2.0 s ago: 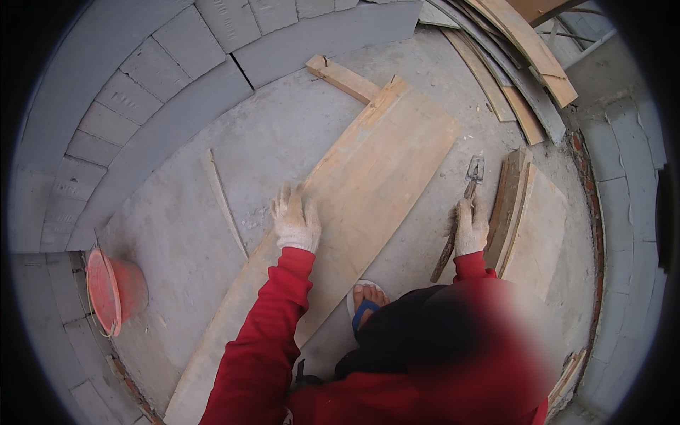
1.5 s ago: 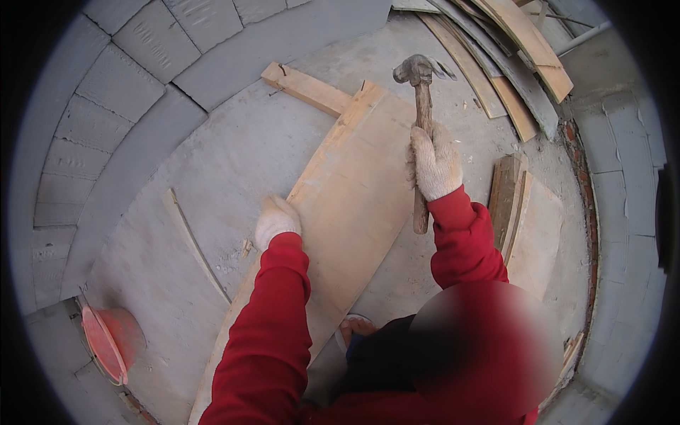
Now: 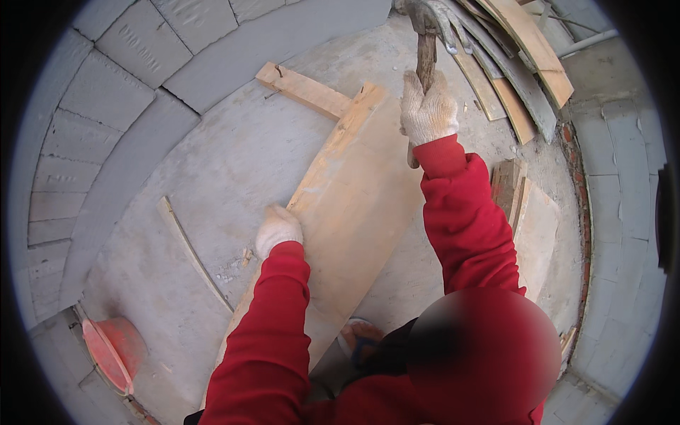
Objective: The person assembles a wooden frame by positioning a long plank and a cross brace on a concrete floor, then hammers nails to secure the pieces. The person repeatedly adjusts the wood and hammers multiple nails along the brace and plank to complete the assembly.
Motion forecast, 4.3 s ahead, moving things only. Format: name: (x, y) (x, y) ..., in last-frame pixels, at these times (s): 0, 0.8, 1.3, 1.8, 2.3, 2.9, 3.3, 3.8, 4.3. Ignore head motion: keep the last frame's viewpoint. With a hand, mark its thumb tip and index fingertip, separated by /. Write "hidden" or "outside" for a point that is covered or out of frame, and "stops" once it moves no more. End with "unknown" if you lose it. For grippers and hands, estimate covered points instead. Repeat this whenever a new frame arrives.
claw hammer: (426, 62) (439, 144) (331, 380) (331, 380) (331, 380) (331, 380) (331, 380) (331, 380) (445, 230)
long plywood plank: (335, 234) (316, 268) (263, 368) (242, 382) (245, 399) outside (214, 338) (266, 278) (267, 275)
metal nail: hidden hidden hidden hidden (209, 373) (201, 399) (215, 355) (254, 351) (253, 352)
left hand: (281, 204)/(279, 215) (282, 202)/(282, 210) (221, 319)/(202, 301) (222, 409)/(194, 385) outside/(213, 416) outside (211, 403)/(194, 388) (227, 379)/(216, 362) (236, 372)/(209, 357)
right hand: (398, 90)/(413, 95) (421, 152)/(424, 162) (402, 207)/(408, 176) (267, 302)/(237, 273) (283, 324)/(276, 303) (340, 351)/(292, 339) (330, 203)/(284, 205) (366, 246)/(348, 224) (432, 247)/(453, 237)

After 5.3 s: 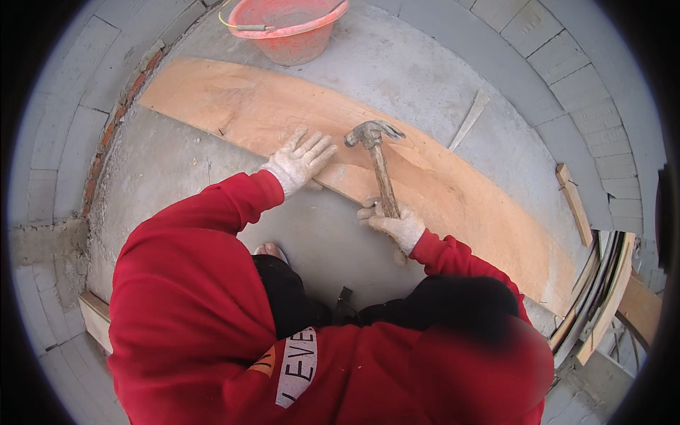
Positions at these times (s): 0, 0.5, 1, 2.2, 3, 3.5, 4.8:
claw hammer: (384, 183) (404, 153) (399, 146) (309, 165) (324, 184) (366, 234) (286, 193)
long plywood plank: (367, 159) (321, 130) (311, 121) (316, 136) stops
metal nail: hidden hidden (320, 151) (301, 175) (301, 175) (301, 175) hidden
metal nail: (221, 132) (218, 122) (217, 115) (229, 143) stops
left hand: (309, 174)/(334, 147) (321, 176)/(317, 139) (276, 158)/(269, 126) (298, 134)/(285, 112) (291, 128)/(275, 106) unknown
right hand: (374, 219)/(375, 214) (387, 196)/(391, 198) (385, 190)/(389, 192) (277, 167)/(284, 165) (293, 223)/(306, 209) (364, 294)/(367, 281) (287, 177)/(300, 192)

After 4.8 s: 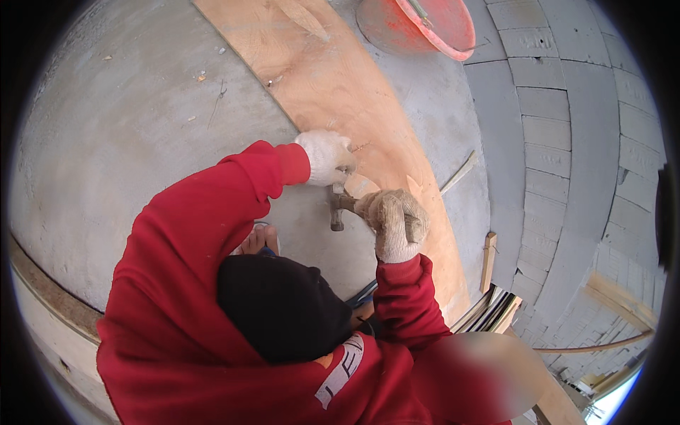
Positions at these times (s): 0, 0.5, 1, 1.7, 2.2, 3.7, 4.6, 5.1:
claw hammer: (363, 207) (363, 272) (361, 293) (360, 221) (354, 221) (347, 221) (372, 221) (362, 207)
metal nail: hidden (333, 169) hidden hidden hidden hidden hidden (354, 31)
left hand: (345, 174)/(346, 167) (336, 160)/(326, 158) (349, 168)/(345, 179) (347, 164)/(342, 170) (347, 163)/(345, 170) (328, 153)/(325, 156) (331, 166)/(322, 179) (395, 39)/(370, 56)
right hand: (381, 197)/(378, 213) (403, 287)/(390, 274) (370, 330)/(367, 314) (350, 250)/(360, 243) (344, 248)/(352, 242) (337, 248)/(345, 248) (353, 248)/(359, 245) (347, 240)/(352, 241)

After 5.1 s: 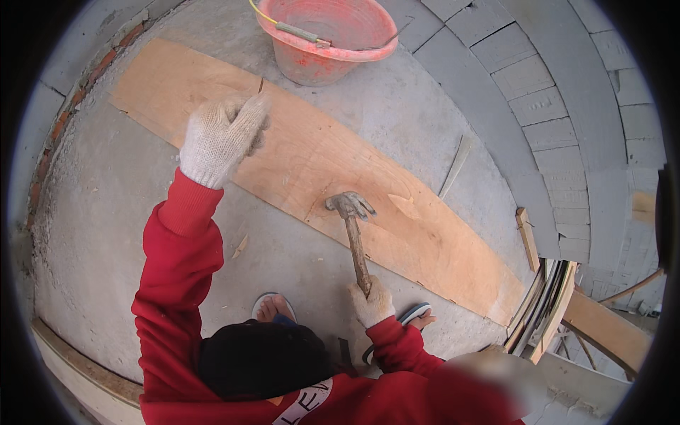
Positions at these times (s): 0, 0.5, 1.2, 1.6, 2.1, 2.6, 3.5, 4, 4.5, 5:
claw hammer: (356, 244) (374, 224) (321, 186) (346, 190) (355, 189) (260, 157) (183, 168) (276, 213) (228, 187) (197, 182)
metal nail: (260, 86) (288, 97) hidden hidden hidden hidden hidden hidden hidden hidden
metal nail: (211, 171) (211, 171) (211, 171) (211, 171) (211, 171) (211, 171) (211, 171) (211, 171) (211, 171) (219, 185)
left hand: (269, 85)/(263, 113) (186, 97)/(180, 110) (297, 92)/(298, 89) (300, 92)/(298, 88) (332, 6)/(315, 11) (202, 115)/(180, 103) (206, 112)/(187, 99) (203, 112)/(182, 100) (207, 121)/(189, 105) (210, 123)/(191, 107)
right hand: (350, 283)/(358, 280) (389, 265)/(397, 242) (340, 180)/(357, 173) (374, 213)/(394, 206) (387, 198)/(412, 190) (236, 112)/(238, 105) (166, 130)/(170, 124) (337, 297)/(320, 301) (241, 215)/(235, 207) (224, 171)/(210, 163)

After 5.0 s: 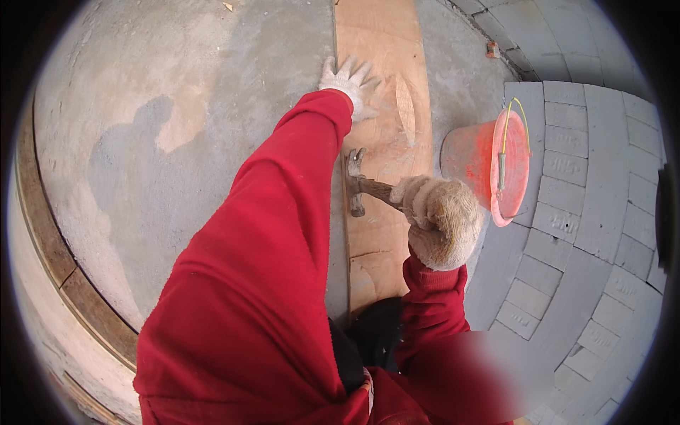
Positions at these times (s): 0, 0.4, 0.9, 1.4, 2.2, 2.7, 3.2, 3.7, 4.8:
claw hammer: (385, 192) (360, 251) (380, 245) (384, 260) outside outside outside (368, 32) (443, 388)
metal nail: (340, 171) (330, 180) (352, 160) hidden hidden hidden hidden hidden hidden
left hand: (374, 111)/(376, 78) (377, 102)/(379, 69) (353, 166)/(376, 160) (514, 150)/(520, 137) (347, 115)/(332, 76) (340, 124)/(325, 85) (339, 124)/(323, 84) (327, 128)/(319, 87) (471, 232)/(484, 227)
right hand: (420, 225)/(420, 207) (370, 325)/(372, 315) (369, 327)/(378, 328) (364, 313)/(373, 316) outside outside outside (356, 118)/(362, 95) outside

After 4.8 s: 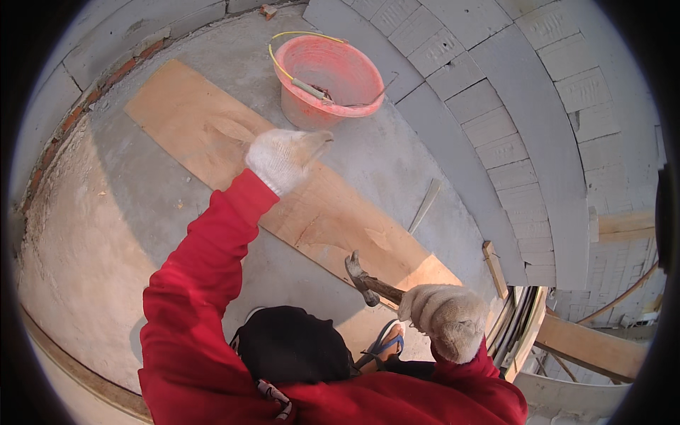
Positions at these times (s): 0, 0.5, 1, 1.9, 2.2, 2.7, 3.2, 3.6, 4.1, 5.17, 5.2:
claw hammer: (389, 292) (435, 310) (368, 288) (375, 299) (370, 305) (369, 306) (379, 298) (393, 284) (300, 296) (375, 290) (375, 290)
short wooden batten: (495, 270) (495, 270) (495, 270) (495, 270) (495, 270) (495, 270) (495, 270) (495, 270) (481, 258) (390, 274) (381, 270)
left hand: (319, 151)/(326, 136) (318, 141)/(299, 112) (324, 247)/(297, 216) (316, 226)/(282, 212) (320, 229)/(285, 214) (318, 227)/(281, 214) (320, 225)/(285, 211) (294, 219)/(271, 199) (292, 330)/(267, 297) (363, 311)/(351, 302) (362, 311)/(350, 305)
right hand: (443, 333)/(436, 336) (464, 305)/(463, 313) (347, 254)/(351, 264) (390, 359)/(394, 349) (396, 369)/(388, 363) (396, 372)/(385, 364) (399, 355)/(393, 348) (405, 292)/(402, 272) (476, 236)/(479, 239) (393, 311)/(383, 299) (397, 302)/(387, 289)

